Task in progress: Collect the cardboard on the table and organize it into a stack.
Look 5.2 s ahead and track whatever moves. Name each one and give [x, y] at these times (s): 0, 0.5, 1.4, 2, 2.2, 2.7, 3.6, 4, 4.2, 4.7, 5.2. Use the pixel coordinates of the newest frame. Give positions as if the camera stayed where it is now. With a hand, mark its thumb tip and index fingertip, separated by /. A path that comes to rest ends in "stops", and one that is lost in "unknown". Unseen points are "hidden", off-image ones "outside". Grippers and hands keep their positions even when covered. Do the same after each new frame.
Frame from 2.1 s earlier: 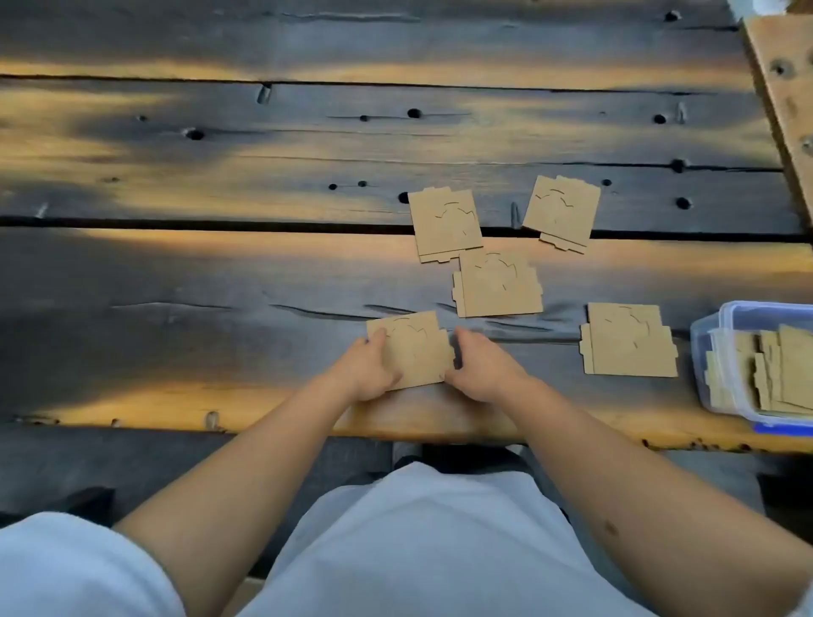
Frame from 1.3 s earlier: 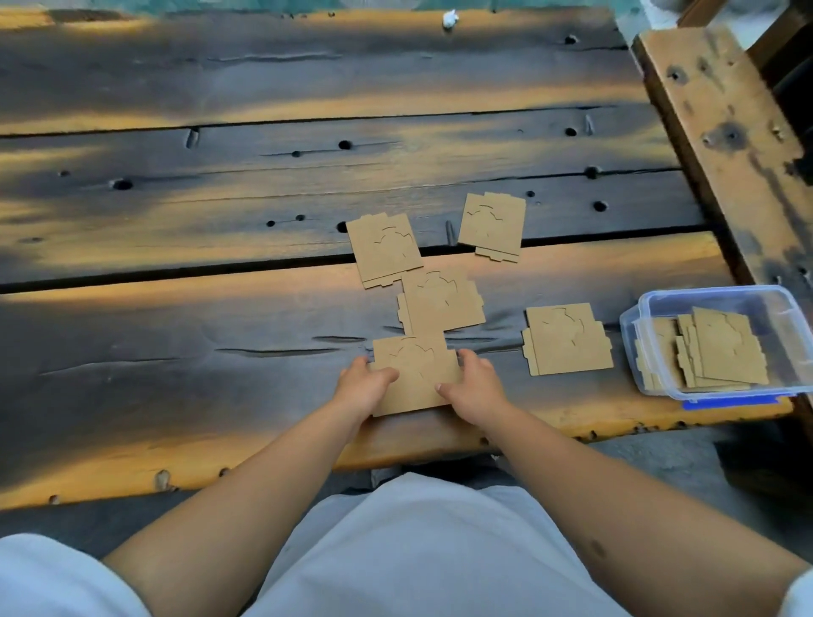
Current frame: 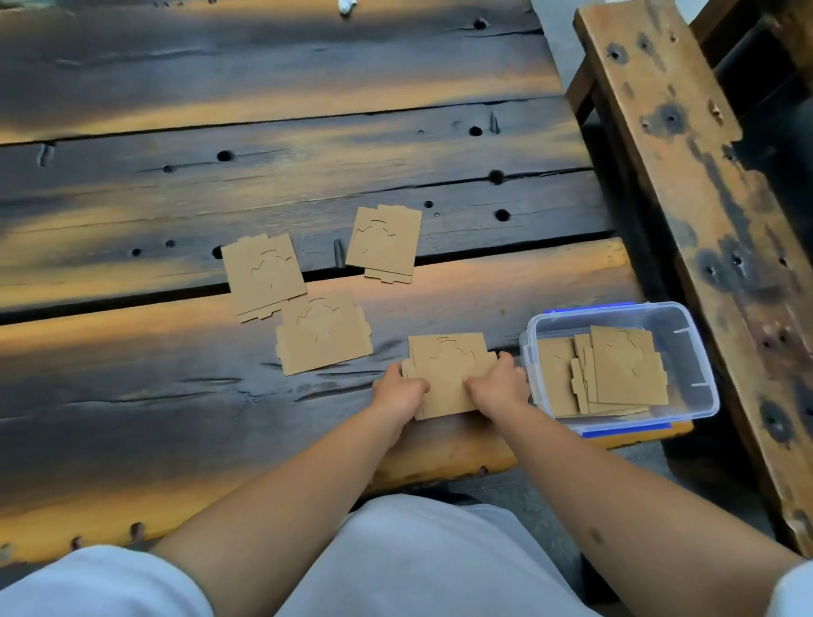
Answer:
brown die-cut cardboard piece: [448, 377] [382, 371] [319, 333] [302, 353] [277, 326] [265, 277] [336, 293] [378, 254] [382, 247] [358, 270] [293, 358]
left hand: [424, 380]/[417, 367] [342, 385]/[343, 364] [288, 338]/[279, 324] [276, 359]/[265, 344] [253, 335]/[241, 320] [237, 283]/[228, 270] [315, 297]/[300, 279] [357, 253]/[343, 232] [361, 243]/[348, 225] [339, 278]/[330, 247] [269, 374]/[260, 338]
right hand: [466, 376]/[496, 360] [402, 366]/[425, 340] [336, 327]/[362, 310] [320, 349]/[330, 324] [298, 323]/[306, 298] [277, 272]/[297, 253] [349, 298]/[362, 278] [388, 259]/[404, 244] [392, 250]/[412, 240] [372, 275]/[393, 239] [317, 362]/[325, 326]

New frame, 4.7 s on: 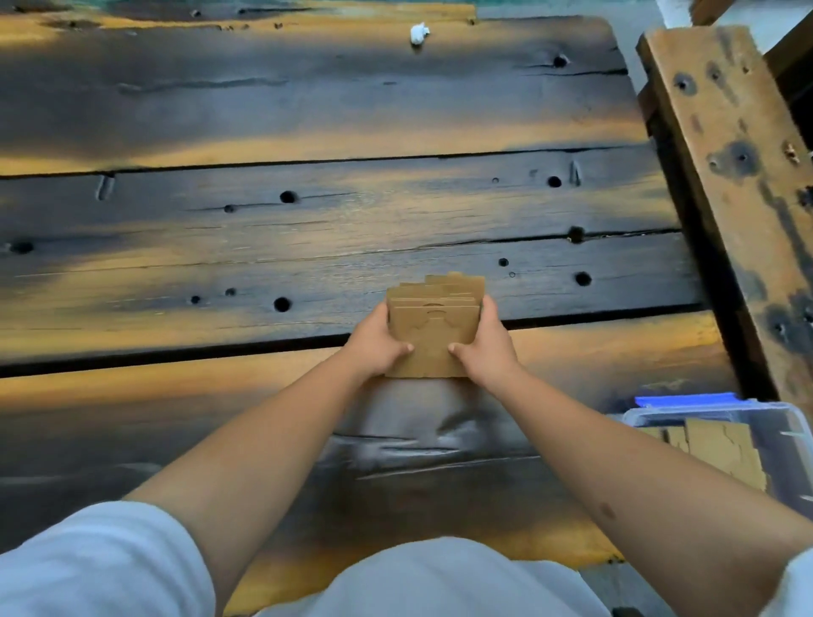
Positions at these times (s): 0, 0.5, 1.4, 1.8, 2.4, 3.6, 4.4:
brown die-cut cardboard piece: [432, 338] [369, 445] [353, 495] [352, 506] [358, 493] [359, 499] [355, 506]
left hand: [412, 347]/[401, 309] [344, 462]/[336, 422] [324, 507]/[329, 475] [324, 509]/[328, 481] [325, 507]/[330, 495] [328, 518]/[334, 487] [328, 509]/[325, 489]
right hand: [448, 346]/[471, 306] [395, 451]/[406, 411] [366, 512]/[384, 465] [384, 491]/[387, 481] [484, 449]/[487, 427] [380, 506]/[397, 478] [397, 487]/[379, 487]

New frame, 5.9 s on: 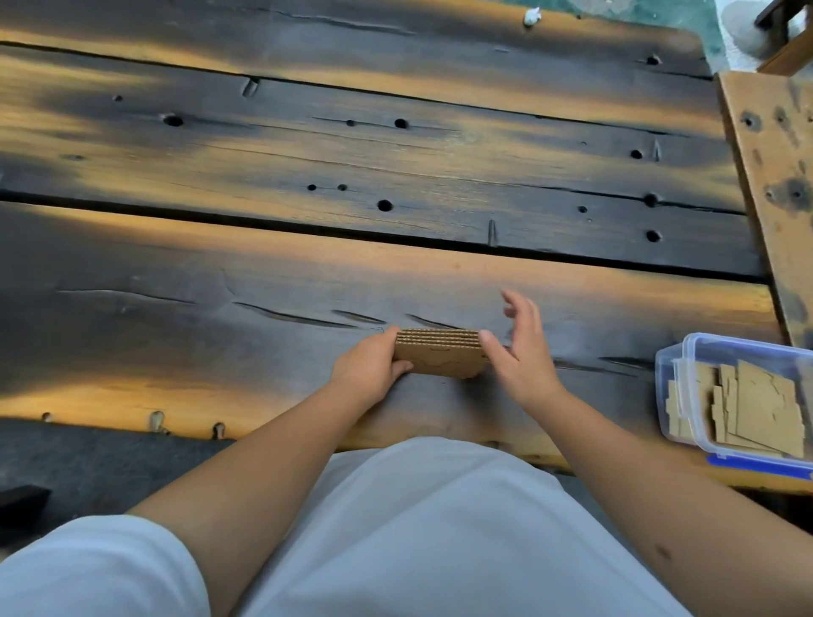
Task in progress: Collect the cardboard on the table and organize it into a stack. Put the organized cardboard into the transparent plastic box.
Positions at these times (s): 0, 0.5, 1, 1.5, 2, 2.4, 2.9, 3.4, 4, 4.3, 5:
brown die-cut cardboard piece: [440, 357] [438, 358] [435, 357] [445, 328] [449, 320] [453, 327] [472, 329] [538, 361] [730, 421] [801, 423] [758, 410]
left hand: [410, 361]/[400, 346] [412, 365]/[396, 348] [406, 359]/[395, 347] [415, 332]/[402, 319] [421, 318]/[407, 308] [428, 325]/[410, 313] [449, 329]/[429, 315] [515, 359]/[494, 339] [715, 415]/[683, 383] [791, 422]/[757, 376] [739, 421]/[723, 383]
right hand: [481, 331]/[497, 293] [460, 374]/[479, 332] [461, 366]/[480, 361] [472, 331]/[479, 314] [476, 324]/[477, 311] [475, 336]/[483, 320] [495, 337]/[503, 322] [562, 378]/[580, 365] [756, 436]/[764, 414] outside [800, 421]/[797, 389]

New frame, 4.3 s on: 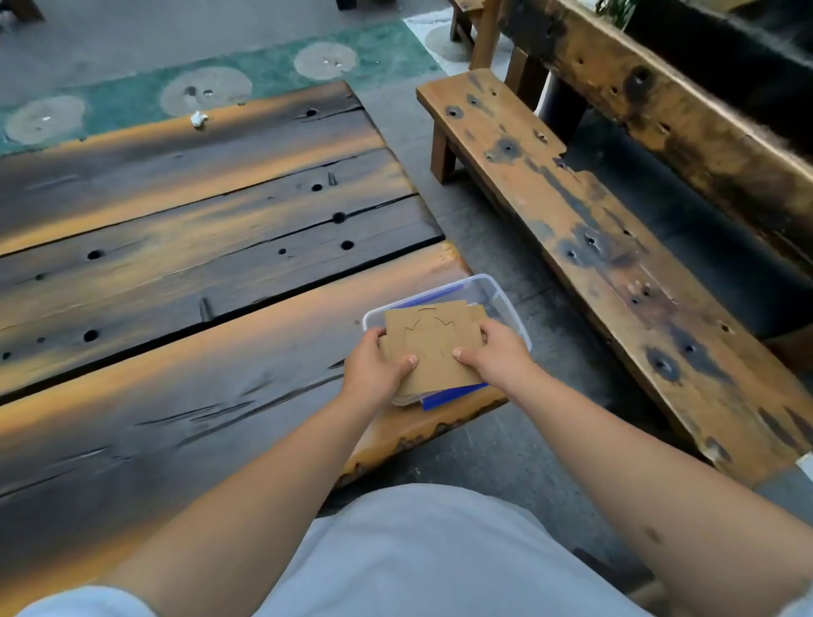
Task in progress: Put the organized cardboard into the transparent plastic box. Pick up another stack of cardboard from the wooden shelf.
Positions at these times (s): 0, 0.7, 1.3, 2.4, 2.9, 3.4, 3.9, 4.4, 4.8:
left hand: [416, 354]/[390, 329] [429, 364]/[414, 338] [436, 366]/[409, 348] [404, 344]/[369, 293] [364, 342]/[329, 283] [344, 332]/[316, 266] [463, 357]/[472, 280] [636, 487]/[680, 397] outside
right hand: [452, 349]/[460, 331] [476, 337]/[472, 312] [470, 344]/[473, 332] [423, 342]/[431, 281] [376, 342]/[395, 273] [364, 339]/[393, 271] [486, 367]/[558, 309] [671, 511]/[772, 471] outside

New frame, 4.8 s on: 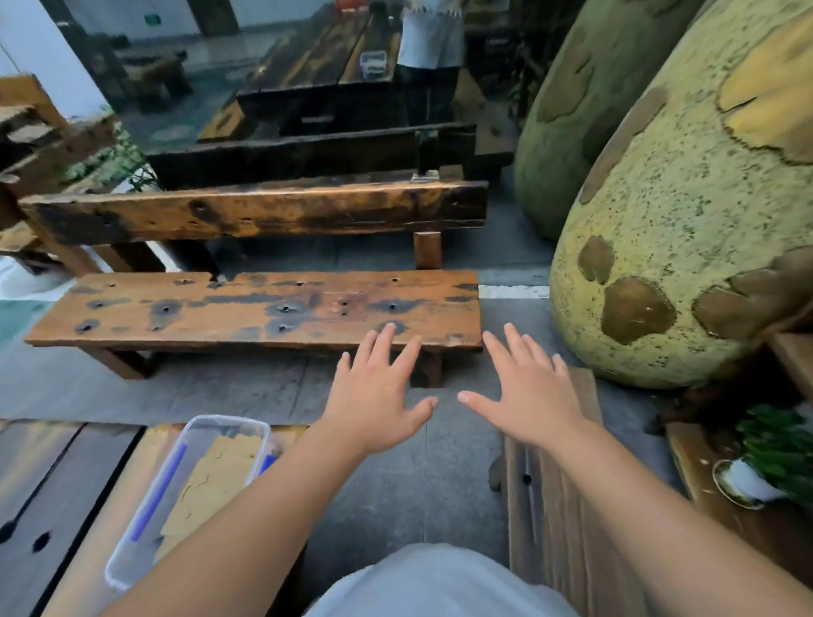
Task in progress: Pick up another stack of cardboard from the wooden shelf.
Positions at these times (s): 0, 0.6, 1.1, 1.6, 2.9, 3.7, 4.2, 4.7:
left hand: [435, 395]/[417, 333] [583, 377]/[589, 320] [713, 476]/[759, 429] outside unknown
right hand: [460, 390]/[487, 328] [598, 396]/[655, 362] [719, 505]/outside outside unknown

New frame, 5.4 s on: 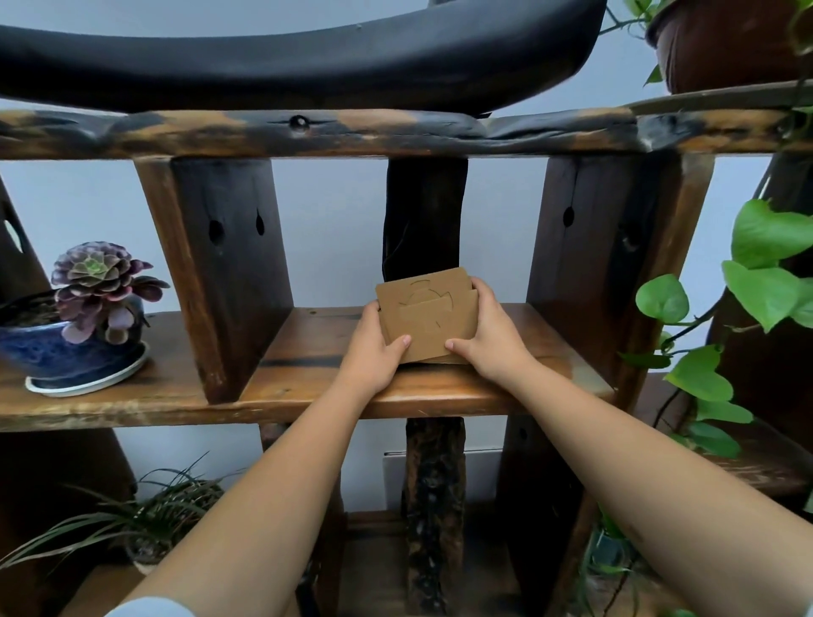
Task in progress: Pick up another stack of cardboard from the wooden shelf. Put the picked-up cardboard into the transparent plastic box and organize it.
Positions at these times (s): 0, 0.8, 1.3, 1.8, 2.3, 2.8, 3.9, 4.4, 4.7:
stack of brown cardboard: [428, 315] [432, 324] [434, 326] [438, 348] [447, 460] [445, 598] outside hidden hidden
left hand: [407, 333]/[386, 302] [409, 325]/[387, 301] [408, 331]/[391, 314] [411, 352]/[393, 336] [416, 468]/[395, 431] [415, 595]/[387, 548] outside unknown
right hand: [441, 341]/[468, 277] [443, 348]/[466, 308] [454, 340]/[474, 308] [461, 358]/[475, 330] [466, 473]/[475, 425] [470, 606]/[474, 544] outside unknown

